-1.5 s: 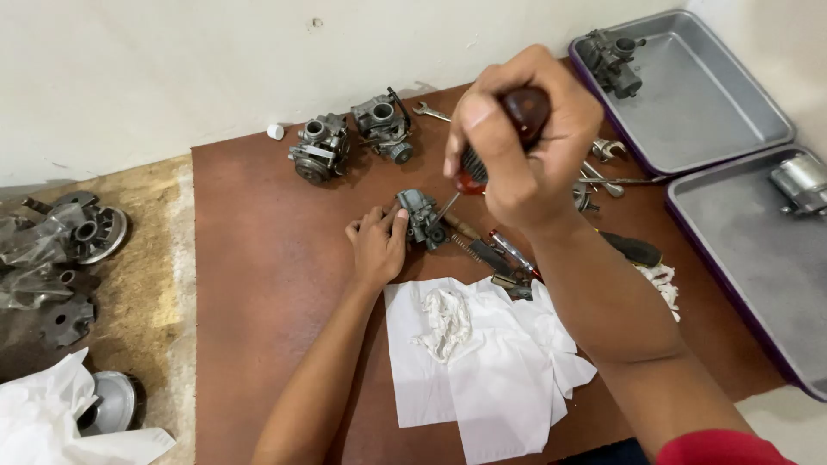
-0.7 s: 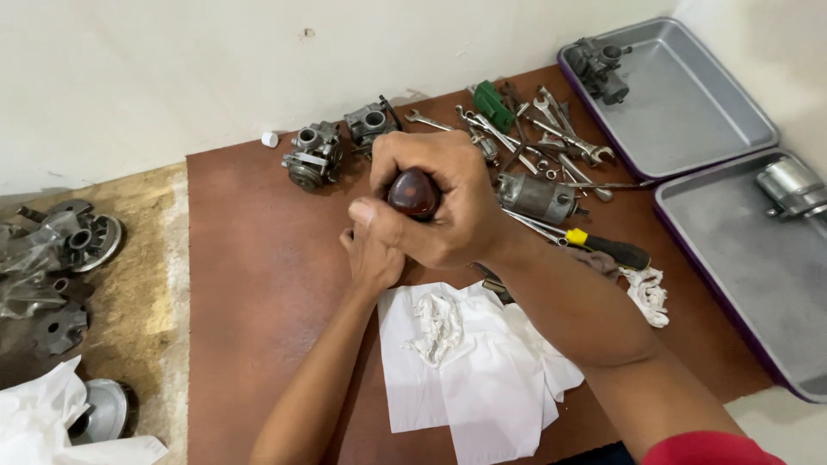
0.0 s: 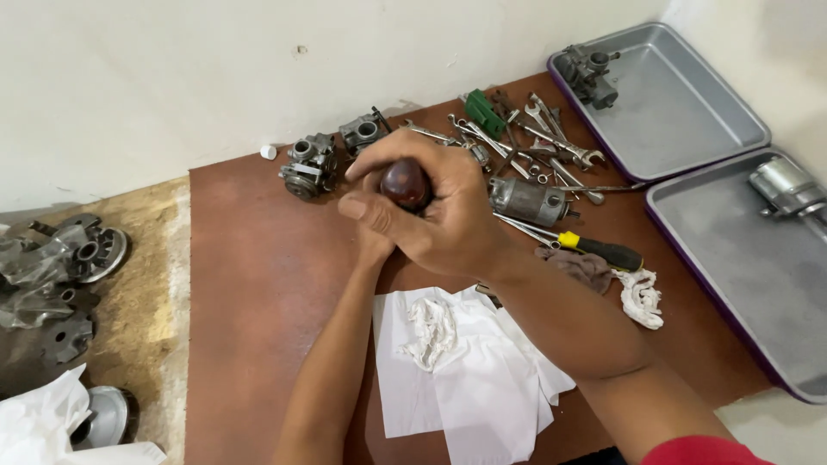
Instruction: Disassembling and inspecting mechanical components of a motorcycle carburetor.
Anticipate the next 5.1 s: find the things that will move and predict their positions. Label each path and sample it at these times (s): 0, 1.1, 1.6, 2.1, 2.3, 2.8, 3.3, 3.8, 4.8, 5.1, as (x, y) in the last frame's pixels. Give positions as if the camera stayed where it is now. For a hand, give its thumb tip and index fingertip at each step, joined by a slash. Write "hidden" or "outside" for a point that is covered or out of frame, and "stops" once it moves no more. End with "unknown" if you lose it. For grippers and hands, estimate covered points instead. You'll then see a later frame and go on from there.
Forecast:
large screwdriver with red and black handle: (406, 186) (426, 207) (457, 170) (444, 171) (473, 175) (501, 183) (503, 198) (470, 257) (482, 233) (486, 218)
left hand: (394, 202)/(393, 195) (403, 212)/(409, 207) (404, 207)/(413, 210) stops
right hand: (347, 201)/(353, 182) (390, 257)/(390, 195) (464, 171)/(454, 92) (484, 162)/(431, 110) (519, 153)/(465, 101) (558, 166)/(501, 117) (499, 200)/(530, 146) (500, 264)/(441, 246) (492, 249)/(480, 189) (482, 251)/(498, 157)

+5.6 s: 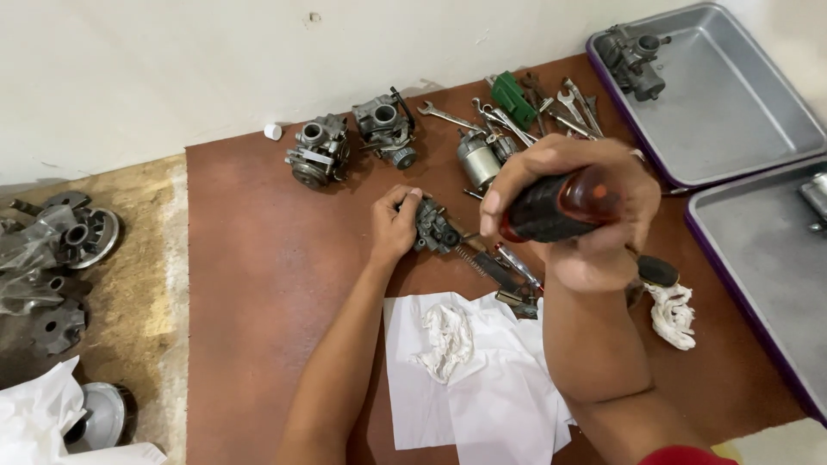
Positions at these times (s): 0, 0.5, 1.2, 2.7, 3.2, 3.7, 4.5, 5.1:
large screwdriver with red and black handle: (543, 213) (580, 219) (563, 207) (473, 175) (485, 225) (474, 225) (470, 236) (470, 236)
small clear and red tester screwdriver: (519, 267) (519, 267) (519, 267) (519, 267) hidden hidden (506, 260) (418, 230)
right hand: (604, 235)/(544, 159) (698, 237)/(611, 162) (667, 213)/(590, 149) (465, 179)/(478, 152) (474, 209)/(484, 184) (480, 218)/(489, 194) (511, 263)/(513, 251) (471, 203)/(472, 179)

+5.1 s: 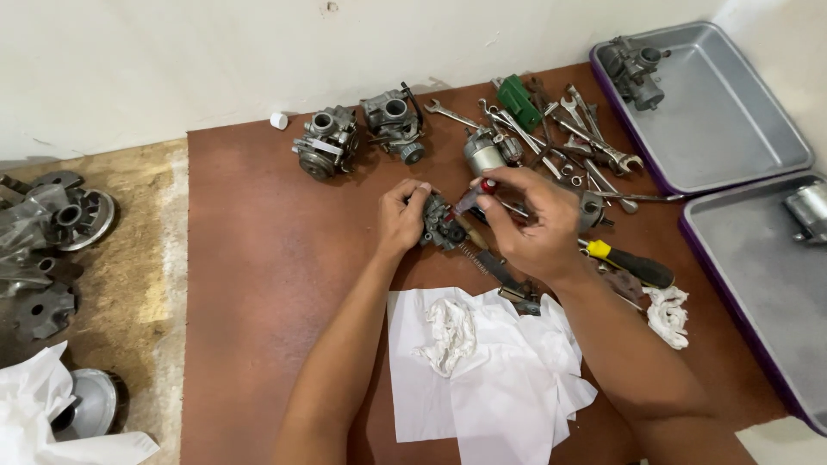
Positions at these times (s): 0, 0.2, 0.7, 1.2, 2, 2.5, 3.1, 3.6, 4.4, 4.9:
small clear and red tester screwdriver: (468, 200) (463, 198) (456, 198) (452, 193) hidden hidden hidden hidden hidden hidden
right hand: (481, 194)/(485, 170) (474, 191)/(474, 171) (467, 190)/(462, 174) (456, 193)/(443, 178) (450, 159)/(443, 203) (454, 151)/(437, 200) (443, 148)/(434, 191) (415, 185)/(415, 229) (405, 177)/(447, 212) (417, 169)/(443, 220)

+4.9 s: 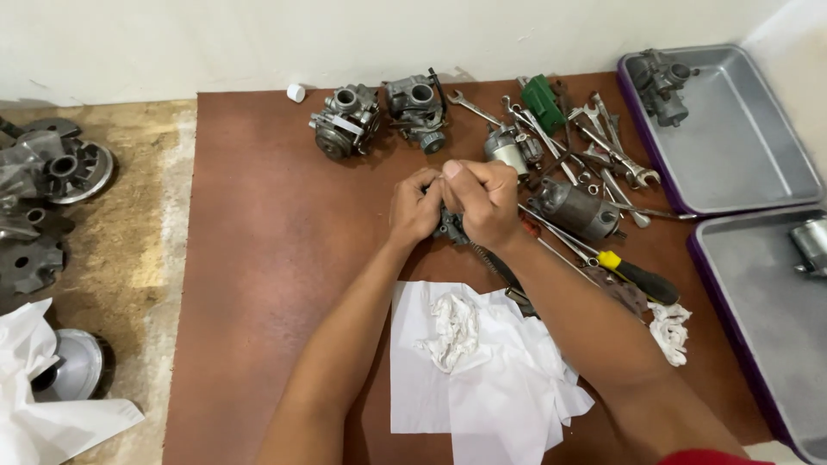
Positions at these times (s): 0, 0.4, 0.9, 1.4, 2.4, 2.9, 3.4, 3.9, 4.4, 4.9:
small clear and red tester screwdriver: hidden hidden hidden hidden hidden hidden hidden (544, 199) (482, 295) (486, 289)
right hand: (446, 162)/(465, 218) (431, 184)/(472, 221) (448, 158)/(454, 215) (428, 187)/(465, 228) (444, 165)/(465, 219) (421, 188)/(464, 225) (411, 213)/(456, 233) (540, 179)/(516, 194) (471, 303)/(476, 289) (475, 245)/(480, 241)

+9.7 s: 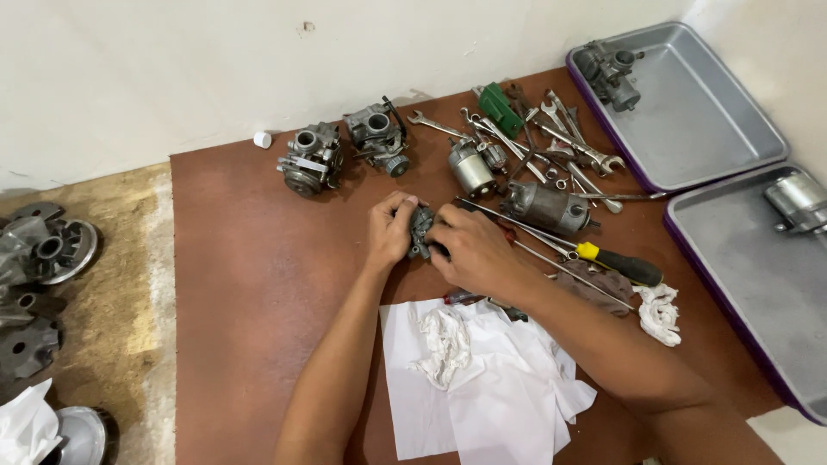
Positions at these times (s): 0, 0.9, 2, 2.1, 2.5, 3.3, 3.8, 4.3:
small clear and red tester screwdriver: (465, 297) (465, 297) (465, 297) (465, 297) (465, 297) (536, 225) (487, 224) (480, 236)
right hand: (432, 252)/(440, 245) (432, 253)/(438, 247) (435, 252)/(441, 244) (432, 254)/(438, 246) (441, 252)/(441, 242) (549, 232)/(551, 211) (511, 231)/(521, 226) (492, 242)/(479, 229)

